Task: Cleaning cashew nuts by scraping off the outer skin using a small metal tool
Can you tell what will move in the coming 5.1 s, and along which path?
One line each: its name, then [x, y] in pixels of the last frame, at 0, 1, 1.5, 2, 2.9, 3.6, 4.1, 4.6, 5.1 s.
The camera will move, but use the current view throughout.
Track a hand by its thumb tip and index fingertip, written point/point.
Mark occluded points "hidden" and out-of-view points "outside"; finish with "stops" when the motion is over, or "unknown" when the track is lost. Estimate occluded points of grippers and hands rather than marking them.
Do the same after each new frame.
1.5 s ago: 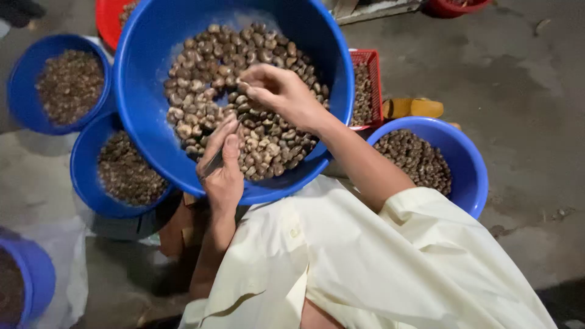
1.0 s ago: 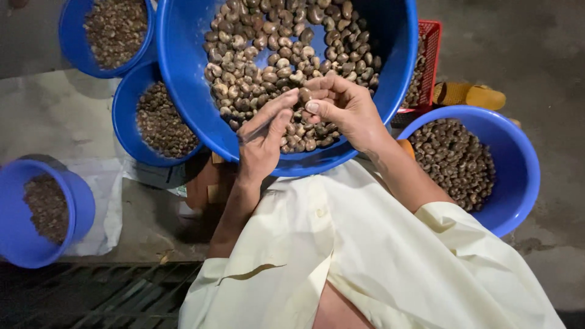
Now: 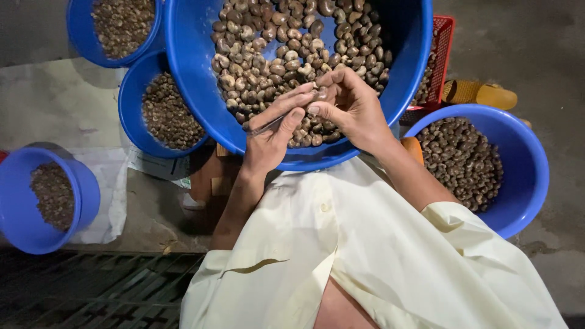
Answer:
brown cashew nut: [320, 92] [314, 94] [315, 95] [329, 83] hidden hidden hidden hidden hidden
brown cashew nut: hidden hidden hidden hidden hidden hidden [316, 75] [317, 91] [314, 95]
left hand: [299, 108]/[310, 92] [291, 104]/[301, 88] [296, 106]/[305, 88] [294, 105]/[305, 89] [302, 113]/[310, 97] [305, 115]/[313, 101] [284, 104]/[296, 87] [296, 107]/[310, 90] [297, 106]/[310, 93]
right hand: [313, 105]/[319, 80] [310, 104]/[319, 87] [311, 102]/[313, 110] [338, 81]/[328, 75] [478, 111]/[478, 109] [361, 11]/[360, 10] [320, 79]/[313, 64] [317, 106]/[315, 77] [313, 110]/[312, 82]

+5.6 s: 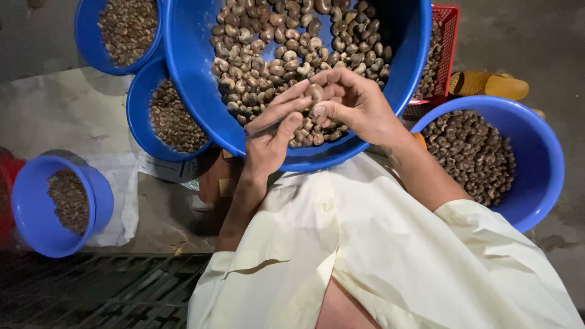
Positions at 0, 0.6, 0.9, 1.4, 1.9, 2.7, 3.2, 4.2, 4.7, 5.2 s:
left hand: [298, 113]/[308, 97] [290, 109]/[300, 90] [293, 109]/[304, 92] [288, 110]/[297, 92] [298, 110]/[307, 93] [295, 110]/[302, 94] [296, 110]/[302, 95] stops
right hand: [316, 108]/[312, 79] [318, 106]/[312, 76] [315, 108]/[312, 77] [312, 108]/[309, 86] [323, 98]/[303, 87] [323, 105]/[307, 95] [484, 56]/[487, 54] [366, 9]/outside [328, 11]/[325, 5] [322, 17]/[322, 13]

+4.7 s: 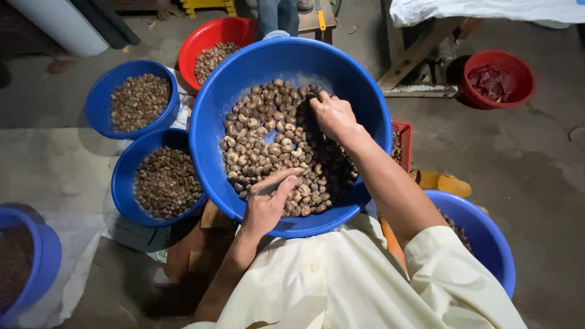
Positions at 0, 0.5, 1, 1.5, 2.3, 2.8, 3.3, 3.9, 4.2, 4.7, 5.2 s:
small metal scraping knife: [271, 188] [271, 189] [256, 187] [265, 189] [267, 191] [267, 194] [269, 194] [280, 199] stops
brown cashew nut: hidden hidden [308, 157] [305, 175] [306, 177] [305, 178] [306, 176] [309, 175] stops
left hand: [294, 175]/[303, 169] [292, 178]/[302, 171] [275, 172]/[286, 162] [284, 177]/[298, 168] [288, 180]/[298, 170] [291, 180]/[299, 170] [291, 184]/[300, 172] [303, 192]/[308, 180] [303, 194]/[309, 182] [302, 191]/[311, 179] [297, 186]/[307, 174]
right hand: [319, 113]/[317, 109] [314, 116]/[314, 114] [308, 161]/[308, 154] [309, 178]/[310, 169] [308, 185]/[306, 167] [305, 188]/[305, 170] [305, 184]/[303, 169] [309, 187]/[306, 164] [314, 186]/[305, 163] [318, 182]/[306, 163] [310, 185]/[304, 164]

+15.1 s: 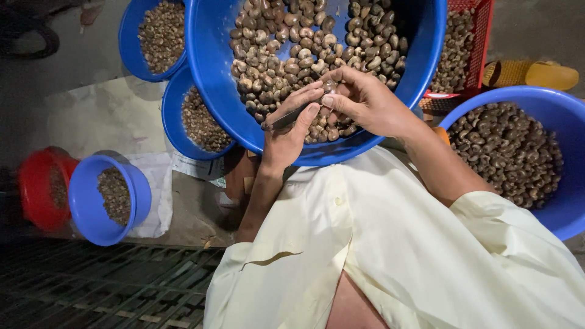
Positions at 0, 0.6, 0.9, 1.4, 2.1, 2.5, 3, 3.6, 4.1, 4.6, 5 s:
small metal scraping knife: [288, 118] [290, 117] [291, 116] [291, 117] [286, 123] [283, 121] [285, 122] [288, 124] [289, 113] [285, 118] [239, 115]
left hand: [313, 103]/[320, 85] [314, 104]/[321, 85] [314, 103]/[321, 86] [313, 102]/[322, 85] [310, 104]/[321, 87] [307, 103]/[317, 88] [311, 106]/[318, 90] [316, 107]/[325, 92] [307, 100]/[315, 91] [309, 104]/[317, 93] [254, 94]/[259, 79]
right hand: [324, 100]/[319, 81] [325, 99]/[319, 84] [325, 99]/[320, 82] [325, 99]/[320, 82] [326, 100]/[319, 81] [322, 108]/[318, 79] [320, 113]/[320, 83] [320, 109]/[328, 88] [471, 36]/[465, 35] [532, 115]/[520, 122] outside

